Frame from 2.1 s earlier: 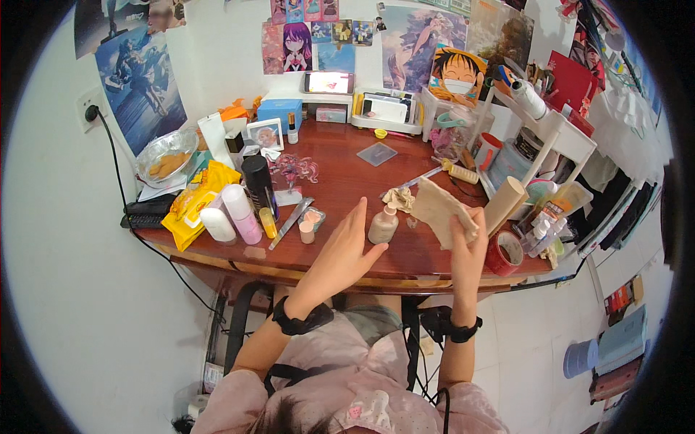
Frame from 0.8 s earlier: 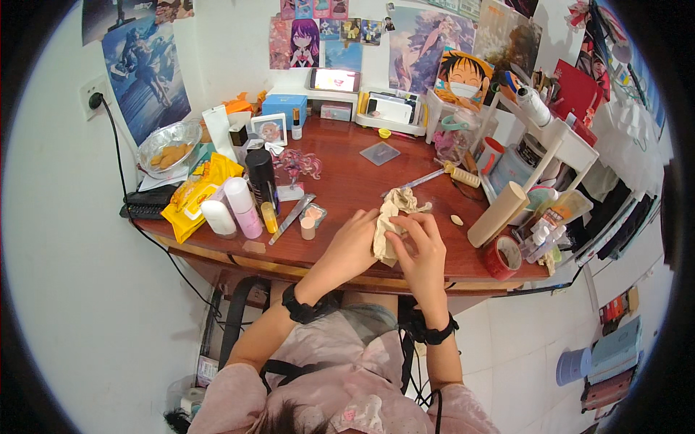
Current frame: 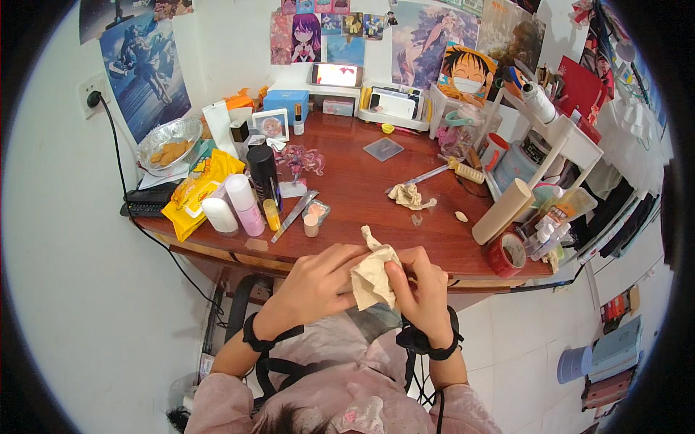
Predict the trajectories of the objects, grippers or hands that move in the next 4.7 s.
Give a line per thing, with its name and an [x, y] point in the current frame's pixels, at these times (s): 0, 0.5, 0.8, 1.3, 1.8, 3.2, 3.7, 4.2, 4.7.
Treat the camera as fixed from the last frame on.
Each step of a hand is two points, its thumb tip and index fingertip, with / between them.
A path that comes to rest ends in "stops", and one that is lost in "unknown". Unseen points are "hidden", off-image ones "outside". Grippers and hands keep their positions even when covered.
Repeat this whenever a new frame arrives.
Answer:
beige foundation bottle: [356, 278] [343, 292] [344, 294] [340, 301] [340, 304] [341, 302] stops
beige paper tissue: [374, 276] [373, 293] [382, 302] [376, 308] [375, 311] [370, 299] [374, 291] [375, 309] [378, 303]
left hand: [361, 292]/[368, 256] [355, 315]/[362, 270] [353, 321]/[367, 276] [348, 317]/[366, 279] [349, 318]/[370, 283] [364, 328]/[361, 276] [367, 315]/[365, 271] [359, 325]/[369, 282] [364, 318]/[363, 276]
right hand: [385, 267]/[393, 263] [380, 286]/[385, 269] [384, 295]/[384, 279] [381, 299]/[382, 285] [380, 306]/[380, 289] [371, 294]/[388, 293] [379, 281]/[392, 277] [378, 313]/[383, 296] [381, 297]/[393, 285]

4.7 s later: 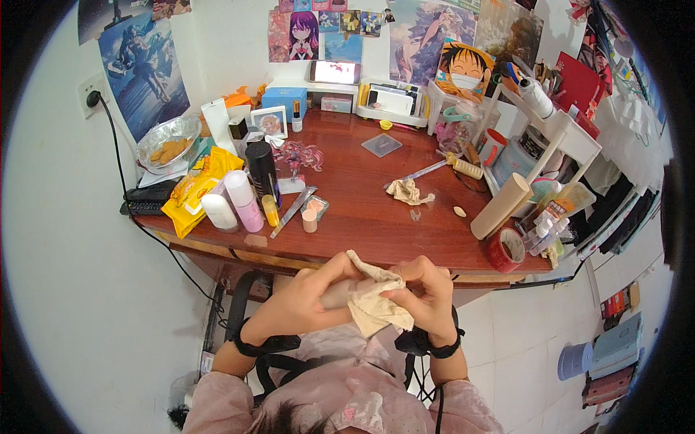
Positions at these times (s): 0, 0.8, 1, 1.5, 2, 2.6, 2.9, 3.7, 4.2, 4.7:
beige foundation bottle: [343, 293] [347, 295] [343, 287] [347, 281] [358, 293] [366, 279] [368, 282] [367, 265] [358, 249] [378, 260]
beige paper tissue: [376, 297] [395, 299] [388, 279] [368, 280] [394, 288] [401, 265] [406, 274] [401, 247] [400, 251] [392, 260]
left hand: [362, 312]/[361, 271] [364, 318]/[354, 284] [359, 310]/[352, 274] [353, 283]/[355, 255] [349, 282]/[372, 291] [372, 304]/[370, 255] [379, 300]/[370, 260] [372, 290]/[366, 242] [363, 281]/[353, 233] [368, 285]/[386, 232]
right hand: [379, 291]/[391, 279] [390, 285]/[383, 279] [385, 265]/[382, 261] [364, 281]/[363, 263] [378, 287]/[390, 268] [402, 251]/[410, 262] [409, 258]/[414, 271] [407, 236]/[396, 243] [415, 237]/[390, 225] [393, 249]/[371, 227]

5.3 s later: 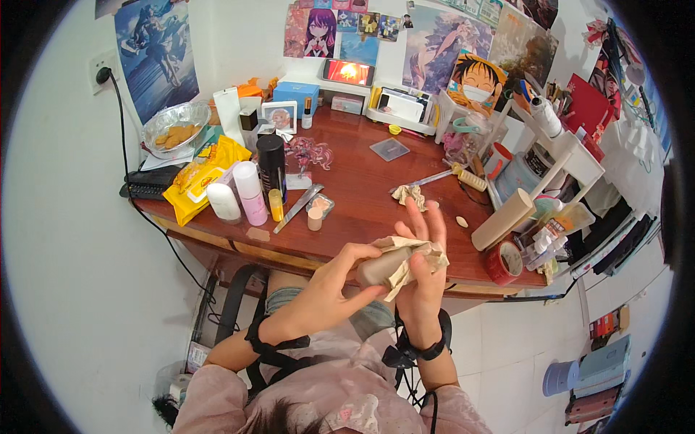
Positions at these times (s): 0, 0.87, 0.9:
left hand: [378, 292]/[377, 255] [372, 282]/[368, 267] [369, 281]/[365, 271]
right hand: [417, 251]/[423, 205] [423, 243]/[414, 253] [425, 245]/[416, 254]

